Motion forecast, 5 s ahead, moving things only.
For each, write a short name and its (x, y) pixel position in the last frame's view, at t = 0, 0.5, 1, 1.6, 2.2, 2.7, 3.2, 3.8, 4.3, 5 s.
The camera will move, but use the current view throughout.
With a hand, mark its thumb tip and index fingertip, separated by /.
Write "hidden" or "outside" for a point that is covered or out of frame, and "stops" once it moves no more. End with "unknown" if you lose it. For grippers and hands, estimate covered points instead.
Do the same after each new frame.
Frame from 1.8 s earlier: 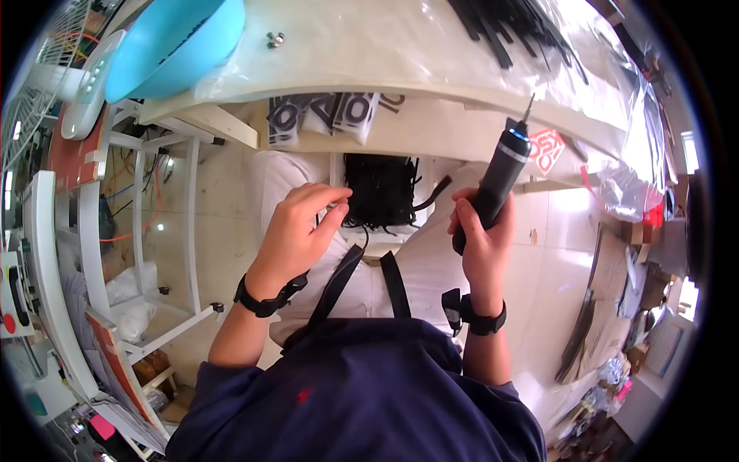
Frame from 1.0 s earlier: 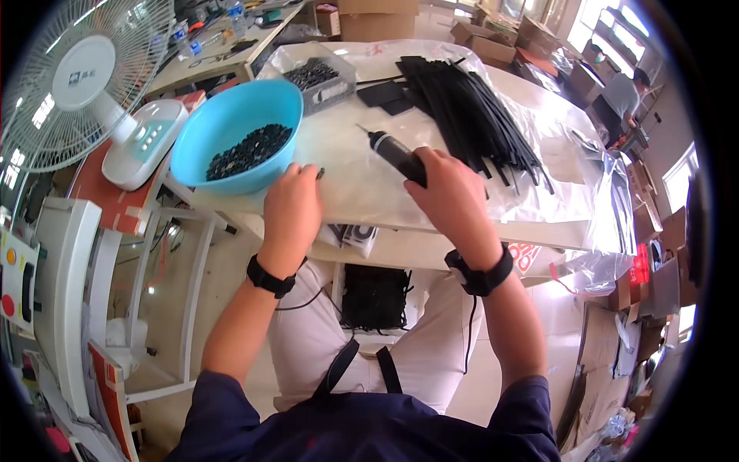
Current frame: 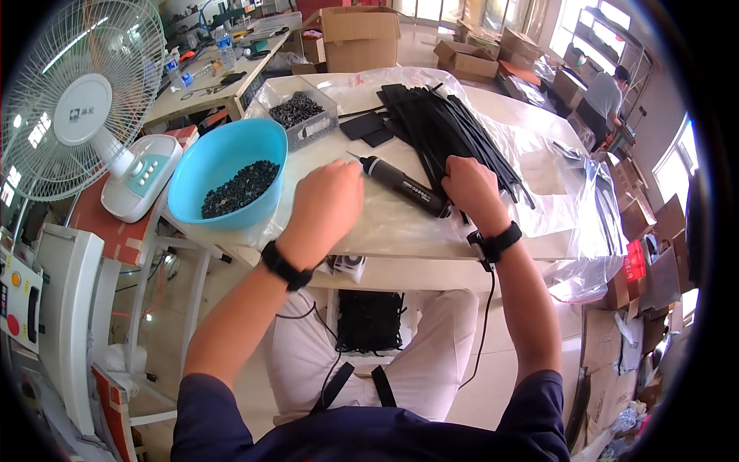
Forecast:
black rectangular luggage tag: (361, 126) (361, 116) (395, 89) (411, 173) (404, 212) (381, 246) (399, 259) (381, 263) (374, 270) (376, 312)
long black strap: hidden (488, 151) (520, 160) (546, 185) (529, 179) (505, 146) (490, 138) (515, 183) (531, 222) (453, 349)
long black strap: hidden hidden hidden (538, 203) (522, 200) (520, 152) (515, 198) hidden hidden hidden
left hand: (354, 178)/(350, 178) (350, 134)/(347, 132) (368, 99)/(365, 94) (382, 190)/(391, 186) (365, 231)/(381, 222) (347, 265)/(363, 259) (366, 276)/(381, 272) (351, 283)/(365, 277) (339, 288)/(354, 278) (334, 316)/(350, 307)
right hand: (448, 177)/(454, 177) (523, 160)/(519, 158) (560, 158)/(560, 151) (632, 195)/(634, 182) (591, 132)/(589, 121) (529, 85)/(532, 89) (512, 90)/(521, 100) (491, 99)/(493, 100) (505, 141)/(492, 127) (439, 299)/(429, 306)

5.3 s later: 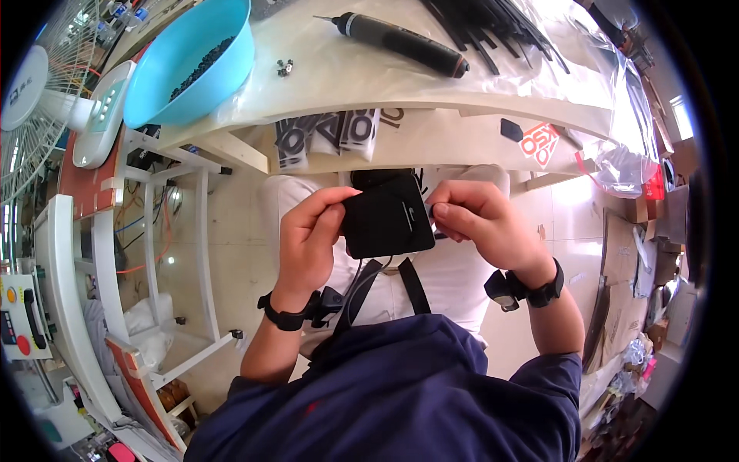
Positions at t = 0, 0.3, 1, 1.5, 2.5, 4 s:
black rectangular luggage tag: (387, 217) (389, 218) (380, 235) (378, 231) (380, 270) (306, 252)
long black strap: (433, 216) (430, 221) (415, 239) (424, 242) (420, 260) (305, 200)
left hand: (336, 206)/(355, 195) (342, 203)/(363, 194) (346, 209)/(364, 202) (350, 217)/(367, 205) (387, 278)/(392, 262) (293, 239)/(294, 235)
right hand: (437, 206)/(430, 226) (439, 216)/(431, 237) (424, 236)/(420, 246) (416, 252)/(402, 226) (423, 266)/(416, 261) (300, 79)/(295, 75)

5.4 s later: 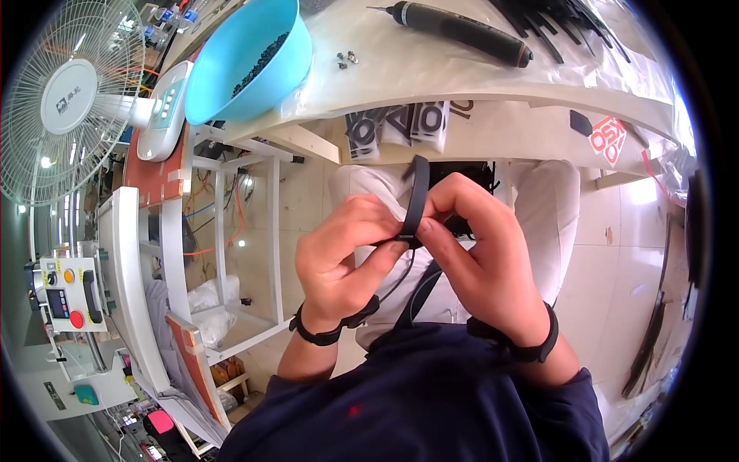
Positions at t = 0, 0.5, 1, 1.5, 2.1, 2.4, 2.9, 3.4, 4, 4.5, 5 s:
black rectangular luggage tag: (393, 241) (406, 259) (412, 260) (418, 262) (413, 259) (421, 240) (430, 259) (438, 275) (435, 241) (389, 230) (368, 224)
long black strap: (420, 179) (430, 183) (428, 186) (423, 190) (423, 183) (449, 192) (516, 210) (440, 208) (430, 185) (369, 183) (343, 175)
left hand: (399, 244)/(395, 234) (399, 241)/(399, 231) (402, 249)/(400, 239) (416, 241)/(412, 234) (411, 230)/(406, 225) (423, 266)/(422, 247) (444, 286)/(438, 272) (429, 252)/(422, 249) (428, 230)/(423, 223) (372, 207)/(378, 212) (351, 200)/(359, 204)
right hand: (421, 225)/(429, 219) (421, 231)/(420, 228) (421, 257)/(427, 235) (432, 232)/(433, 225) (425, 229)/(429, 216) (432, 265)/(440, 256) (442, 295)/(451, 284) (445, 254)/(453, 242) (444, 226)/(449, 218) (372, 57)/(373, 53) (352, 41)/(352, 34)

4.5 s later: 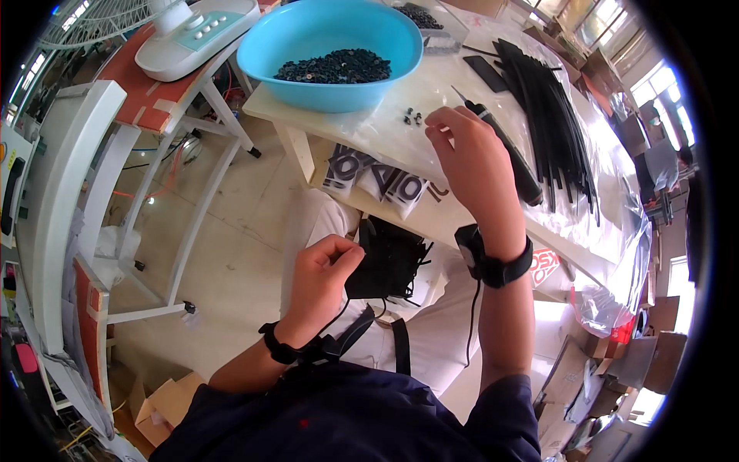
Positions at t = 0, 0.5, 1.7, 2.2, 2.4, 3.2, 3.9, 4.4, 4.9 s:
black electric screwdriver: (515, 159) (515, 159) (515, 159) (515, 159) (515, 159) (515, 159) (515, 159) (515, 159) (492, 144)
black rectangular luggage tag: (365, 277) (348, 264) (390, 294) (390, 291) (389, 292) (388, 286) (395, 285) (393, 284) (378, 289)
long black strap: (365, 229) (344, 210) (380, 239) (375, 243) (375, 243) (385, 232) (398, 240) (391, 242) (381, 235)
left hand: (359, 251)/(361, 257) (342, 236)/(346, 242) (390, 269)/(390, 273) (394, 280)/(397, 272) (396, 280)/(399, 272) (391, 272)/(393, 266) (396, 272)/(397, 264) (393, 273)/(390, 262) (371, 259)/(378, 250)
right hand: (438, 132)/(437, 128) (428, 107)/(430, 101) (407, 281)/(409, 270) (410, 279)/(417, 273) (410, 277)/(416, 277) (409, 275)/(417, 269) (414, 273)/(420, 265) (412, 262)/(421, 265) (497, 161)/(513, 156)

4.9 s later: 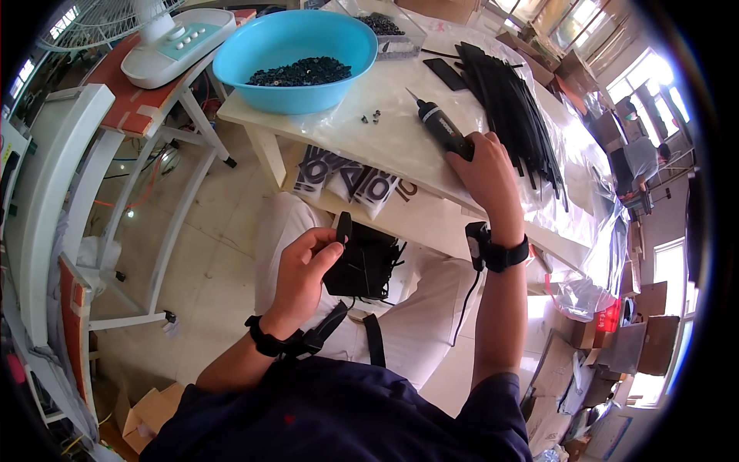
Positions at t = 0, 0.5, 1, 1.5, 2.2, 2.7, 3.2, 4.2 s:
black electric screwdriver: (449, 135) (415, 282) (393, 304) (393, 302) (393, 298) (388, 296) (388, 295) (378, 293)
black rectangular luggage tag: (344, 275) (317, 288) (323, 295) (324, 293) (325, 288) (327, 287) (328, 285) (323, 280)
long black strap: (344, 223) (326, 182) (367, 212) (368, 211) (364, 208) (358, 206) (358, 207) (337, 207)
left hand: (336, 246)/(343, 238) (296, 228)/(309, 226) (319, 237)/(332, 245) (322, 239)/(335, 245) (324, 238)/(335, 246) (325, 238)/(333, 244) (329, 238)/(336, 244) (321, 235)/(330, 241)
right hand: (456, 152)/(473, 146) (419, 310)/(428, 274) (406, 328)/(406, 293) (408, 329)/(407, 288) (409, 324)/(409, 284) (403, 320)/(403, 284) (401, 320)/(404, 285) (393, 317)/(398, 284)

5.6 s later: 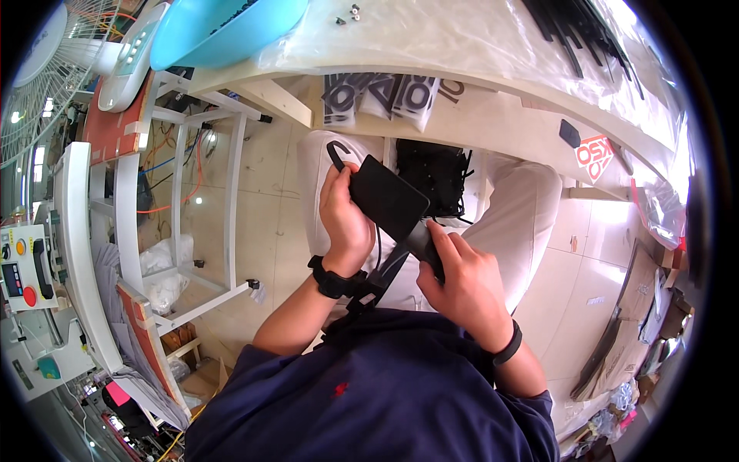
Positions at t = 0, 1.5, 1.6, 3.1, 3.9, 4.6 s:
black electric screwdriver: (425, 246) (516, 225) (518, 225) (488, 12) stops
black rectangular luggage tag: (388, 198) (398, 187) (401, 191) hidden hidden hidden
long black strap: (334, 149) (345, 144) (349, 146) hidden hidden hidden
long black strap: hidden hidden hidden hidden (559, 16) (610, 44)
left hand: (339, 170)/(352, 167) (396, 166)/(394, 161) (402, 171)/(399, 164) outside outside unknown
right hand: (427, 266)/(435, 224) (520, 250)/(521, 227) (522, 250)/(522, 227) outside outside/(557, 5) (604, 21)/(610, 31)

